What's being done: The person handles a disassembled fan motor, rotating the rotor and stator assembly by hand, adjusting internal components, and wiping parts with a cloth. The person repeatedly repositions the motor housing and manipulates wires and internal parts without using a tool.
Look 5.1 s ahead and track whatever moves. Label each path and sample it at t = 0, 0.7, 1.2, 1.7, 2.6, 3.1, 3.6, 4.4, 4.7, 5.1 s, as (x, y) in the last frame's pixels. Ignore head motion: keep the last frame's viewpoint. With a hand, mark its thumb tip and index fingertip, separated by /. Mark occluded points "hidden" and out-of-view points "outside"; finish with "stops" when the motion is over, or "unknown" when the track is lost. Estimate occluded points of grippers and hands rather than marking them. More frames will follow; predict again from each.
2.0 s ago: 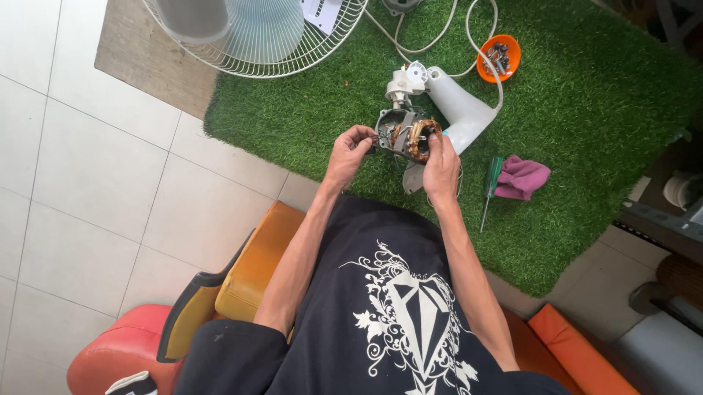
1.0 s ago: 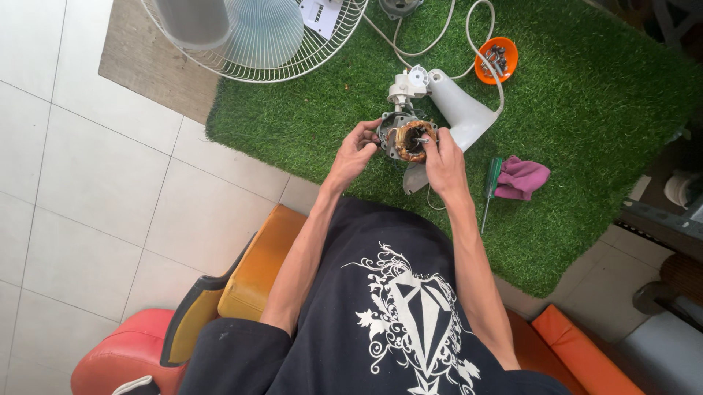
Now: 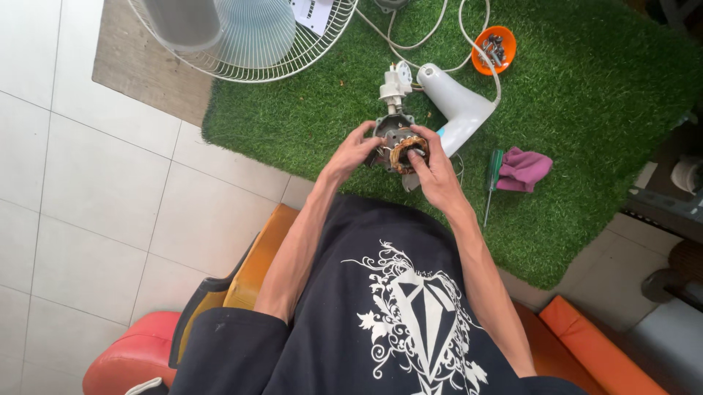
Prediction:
fan motor assembly with copper windings: (401, 146) (429, 152) (426, 150) (411, 147) (410, 151) (416, 150) (418, 144) (427, 131) (427, 132) (416, 137)
left hand: (382, 138)/(384, 129) (395, 120)/(414, 110) (399, 137)/(410, 113) (382, 131)/(398, 116) (399, 147)/(406, 115) (409, 137)/(413, 120) (405, 122)/(417, 112) (408, 123)/(393, 95) (413, 122)/(408, 96) (407, 125)/(395, 97)
right hand: (410, 153)/(414, 128) (450, 156)/(460, 141) (447, 154)/(456, 134) (437, 141)/(438, 129) (397, 182)/(445, 141) (405, 179)/(441, 136) (410, 172)/(444, 127) (423, 156)/(446, 128) (416, 150)/(435, 135) (421, 143)/(419, 135)

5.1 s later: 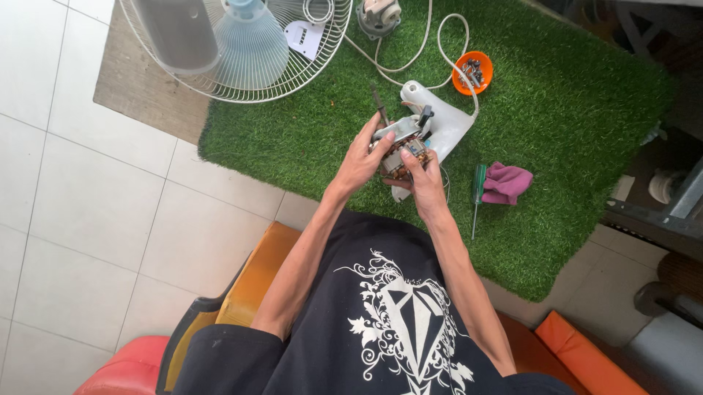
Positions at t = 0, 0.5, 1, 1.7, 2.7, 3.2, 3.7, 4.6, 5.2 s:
fan motor assembly with copper windings: (402, 147) (399, 144) (384, 131) (387, 140) (401, 134) (400, 134) (404, 128) (394, 135) (387, 137)
left hand: (393, 136)/(381, 111) (404, 174)/(388, 121) (378, 135)/(373, 111) (383, 127)/(373, 119) (381, 129)/(393, 107) (391, 129)/(395, 110) (396, 125)/(400, 107) (389, 126)/(388, 112) (381, 124)/(383, 107)
right hand: (406, 153)/(406, 145) (425, 150)/(403, 147) (397, 152)/(431, 129) (389, 153)/(393, 125) (386, 157)/(423, 108) (392, 146)/(423, 109) (412, 129)/(433, 116) (404, 137)/(410, 110) (399, 134)/(402, 118)

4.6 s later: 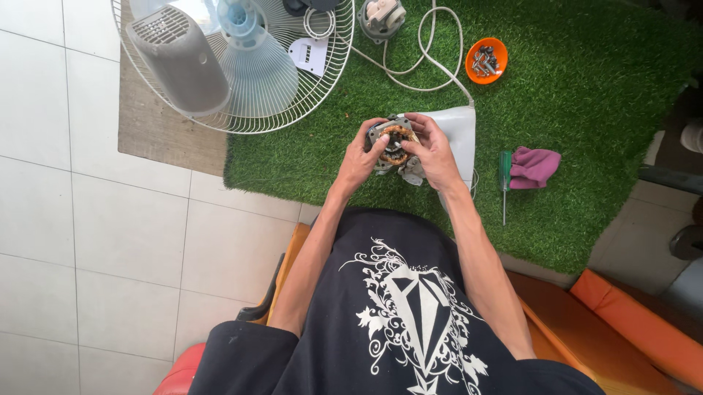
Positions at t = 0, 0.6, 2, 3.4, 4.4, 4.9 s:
right hand: (404, 144)/(407, 116) (398, 143)/(400, 125) (404, 137)/(405, 122) (414, 140)/(418, 136) (409, 142)/(415, 139) (403, 143)/(408, 135)

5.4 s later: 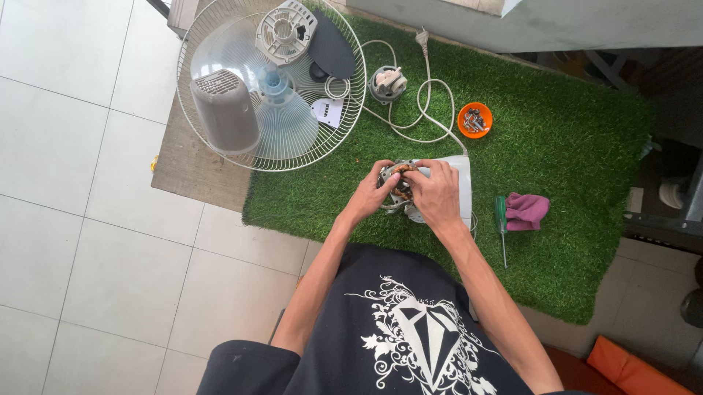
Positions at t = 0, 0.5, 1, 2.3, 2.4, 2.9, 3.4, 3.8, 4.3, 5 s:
fan motor assembly with copper windings: (400, 184) (399, 185) (392, 184) (409, 175) (408, 174) (414, 172) (413, 172) (406, 170) stops
right hand: (411, 180)/(407, 173) (403, 176)/(414, 160) (397, 175)/(409, 161) (399, 191)/(411, 156) (399, 190)/(412, 157) (403, 188)/(419, 154) (404, 191)/(415, 153) (406, 193)/(413, 144) (409, 194)/(401, 149) (402, 200)/(416, 150)

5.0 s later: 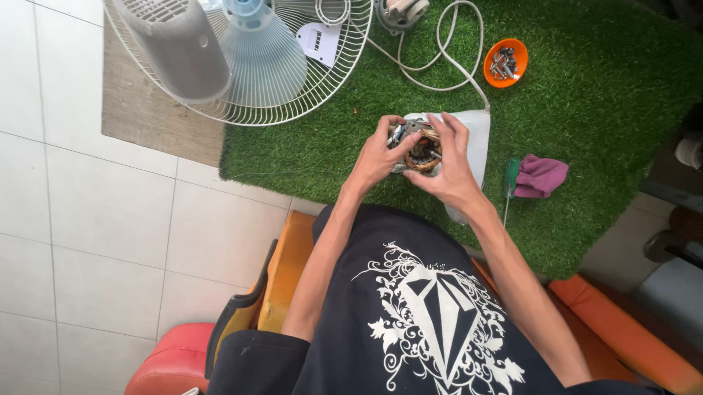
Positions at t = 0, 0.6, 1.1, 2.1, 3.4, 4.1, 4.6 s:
left hand: (417, 137)/(403, 121) (401, 139)/(397, 126) (401, 134)/(391, 122) (395, 122)/(389, 121) (408, 116)/(392, 127) (402, 114)/(390, 131) (399, 119)/(387, 129)
right hand: (411, 178)/(435, 120) (425, 138)/(429, 123) (414, 150)/(418, 123) (408, 145)/(412, 124) (442, 111)/(413, 119) (424, 108)/(415, 126) (434, 112)/(410, 125)

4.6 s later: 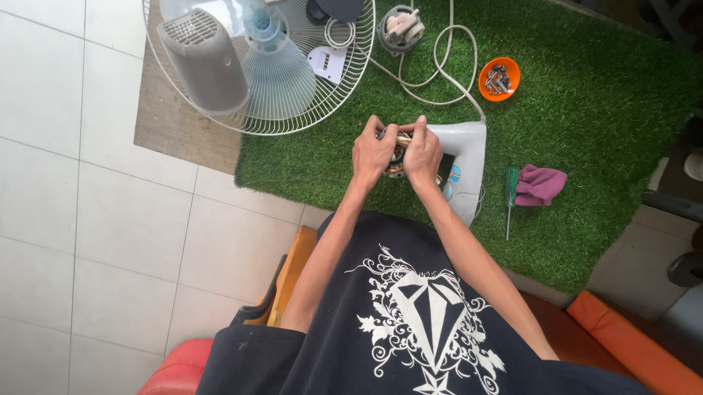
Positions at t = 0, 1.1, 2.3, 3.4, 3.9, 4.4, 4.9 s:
left hand: (391, 126)/(381, 136) (397, 125)/(387, 134) (397, 125)/(393, 126) (398, 122)/(397, 129) (397, 120)/(392, 128) (402, 123)/(395, 130) (395, 123)/(393, 124)
right hand: (423, 118)/(403, 132) (409, 111)/(404, 131) (405, 158)/(420, 141) (411, 152)/(414, 143) (419, 136)/(419, 136) (432, 115)/(406, 129) (433, 119)/(411, 129)

